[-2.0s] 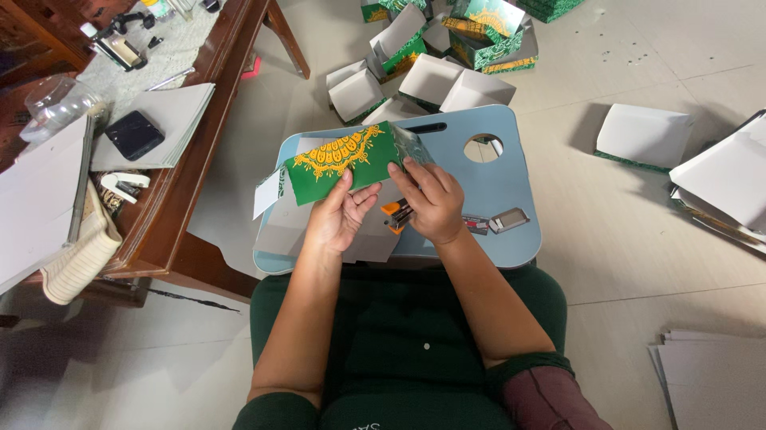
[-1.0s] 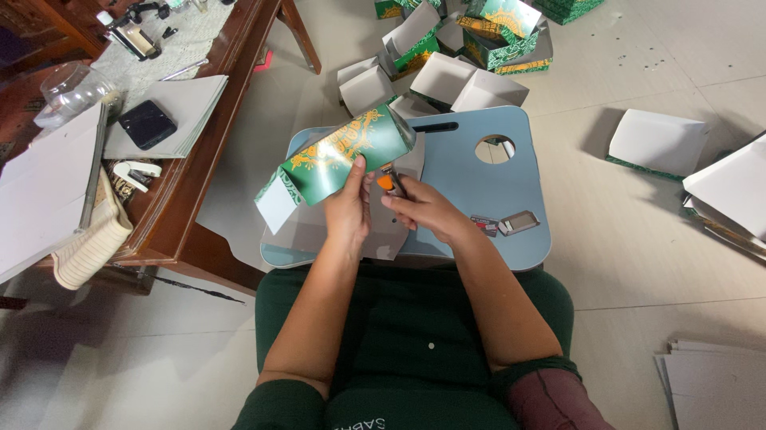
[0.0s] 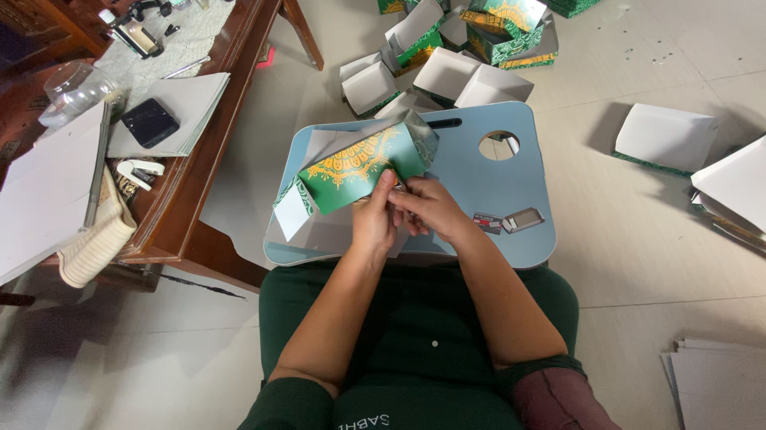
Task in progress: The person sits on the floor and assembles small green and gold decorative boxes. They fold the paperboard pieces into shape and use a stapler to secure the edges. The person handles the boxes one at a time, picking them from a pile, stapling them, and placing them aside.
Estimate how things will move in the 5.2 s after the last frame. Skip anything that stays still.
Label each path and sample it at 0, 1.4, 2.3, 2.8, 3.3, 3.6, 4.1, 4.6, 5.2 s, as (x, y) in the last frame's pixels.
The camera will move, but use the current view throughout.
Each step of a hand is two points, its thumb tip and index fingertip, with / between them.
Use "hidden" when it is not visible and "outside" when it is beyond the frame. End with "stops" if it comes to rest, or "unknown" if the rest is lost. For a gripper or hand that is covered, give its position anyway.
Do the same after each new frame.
green and gold paperboard box: (361, 167) (401, 161) (399, 194) (401, 170) (411, 121) (418, 135) (424, 144) (428, 138) (443, 134)
orange and metal stapler: (399, 189) (530, 132) (491, 151) (494, 180) (429, 181) (420, 185) (417, 184) (416, 187) (415, 181)
left hand: (386, 173)/(391, 176) (346, 133)/(305, 81) (369, 144)/(373, 112) (359, 117)/(371, 90) (392, 169)/(375, 133) (396, 183)/(380, 151) (403, 202)/(386, 169) (402, 205)/(388, 175) (394, 203)/(365, 180)
right hand: (394, 194)/(401, 208) (490, 144)/(498, 141) (466, 156)/(476, 149) (467, 158)/(486, 144) (429, 191)/(416, 195) (425, 179)/(407, 197) (419, 184)/(411, 206) (414, 189)/(419, 214) (411, 183)/(407, 197)

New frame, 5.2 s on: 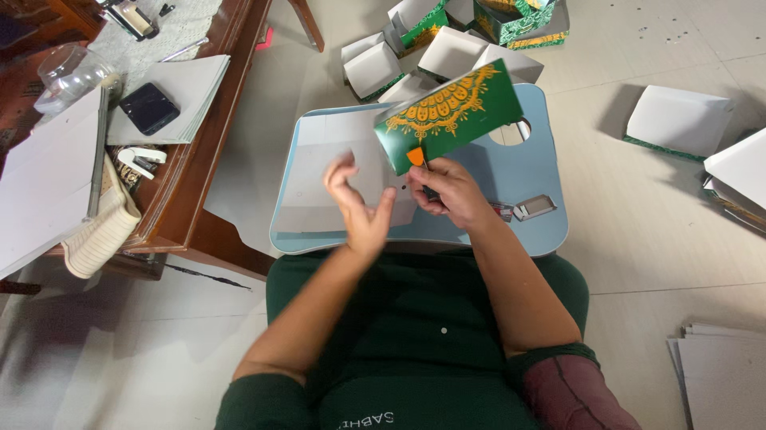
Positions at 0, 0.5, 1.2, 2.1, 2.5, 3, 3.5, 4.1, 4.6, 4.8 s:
green and gold paperboard box: (448, 116) (440, 116) (455, 109) (442, 106) (438, 110) (436, 119) (302, 126) (343, 128) (333, 130) (317, 118)
orange and metal stapler: (419, 165) (407, 172) (411, 169) (413, 166) (410, 174) (403, 177) (449, 168) (457, 174) stops
left hand: (397, 188)/(367, 165) (400, 169)/(412, 173) (389, 171)/(410, 163) (392, 162)/(407, 153) (386, 162)/(400, 150) (377, 161)/(385, 146) (346, 158)/(340, 152) (383, 166)/(377, 174) (378, 160)/(370, 170) (366, 148)/(357, 153)
right hand: (415, 168)/(411, 181) (408, 181)/(415, 197) (411, 178)/(418, 197) (413, 176)/(413, 189) (408, 184)/(417, 194) (404, 191)/(413, 202) (447, 181)/(457, 167) (392, 171)/(394, 160) (386, 155)/(386, 152) (377, 141)/(378, 141)

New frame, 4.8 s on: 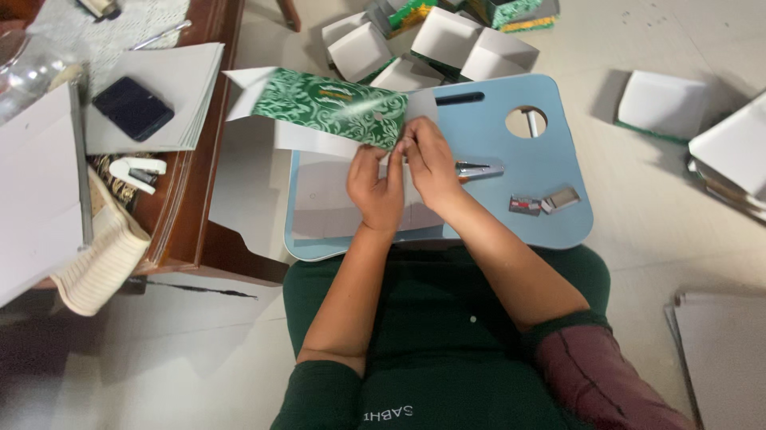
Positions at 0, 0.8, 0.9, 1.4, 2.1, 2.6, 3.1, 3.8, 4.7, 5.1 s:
green and gold paperboard box: (333, 110) (347, 137) stops
orange and metal stapler: (478, 171) (478, 171) (478, 171) (479, 137) (478, 127) (457, 128) (443, 133) (473, 180) (473, 148) (474, 148)
left hand: (399, 147)/(389, 153) (386, 179)/(384, 163) (403, 174)/(399, 147) (461, 148)/(452, 141) (469, 133)/(477, 139) (441, 115)/(454, 119) (420, 118)/(434, 114) (472, 148)/(494, 166) (471, 135)/(484, 148) (475, 136)/(486, 149)
right hand: (406, 138)/(407, 139) (530, 165)/(524, 149) (513, 177)/(504, 153) (474, 151)/(488, 141) (477, 135)/(487, 126) (464, 155)/(474, 142) (461, 168)/(465, 146) (511, 174)/(497, 159) (501, 137)/(502, 119) (495, 138)/(498, 124)

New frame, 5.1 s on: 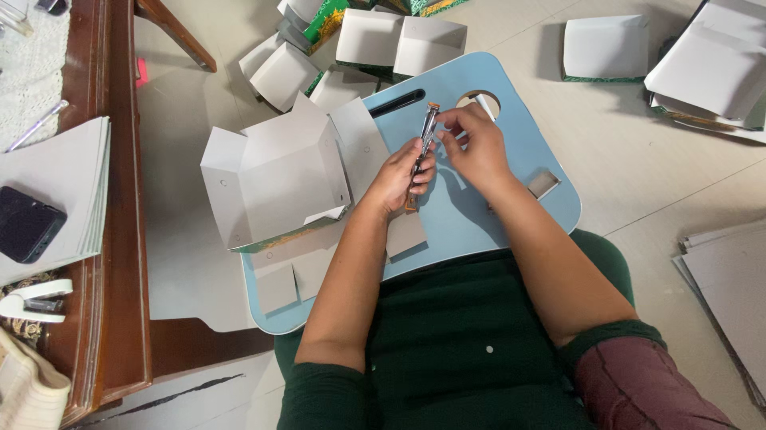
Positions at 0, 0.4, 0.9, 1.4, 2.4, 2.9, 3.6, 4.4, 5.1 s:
small staple box inner tray: (542, 184) (542, 184) (542, 184) (513, 182) (467, 178) (469, 196) stops
strip of staples: hidden hidden hidden hidden hidden (425, 147) (427, 149) (436, 132) (429, 140)
left hand: (418, 138)/(436, 148) (417, 136)/(428, 149) (424, 148)/(424, 146) (423, 149)/(423, 148) (424, 151)/(426, 149) (420, 150)/(426, 148) (423, 149)/(422, 145) (433, 156)/(433, 156) (434, 154)/(433, 159)
right hand: (440, 135)/(439, 119) (430, 152)/(428, 145) (543, 163)/(539, 161) (527, 189)/(530, 190) (472, 154)/(474, 150) (428, 149)/(430, 147) (429, 144)/(430, 140) (444, 128)/(442, 124) (437, 138)/(435, 131)

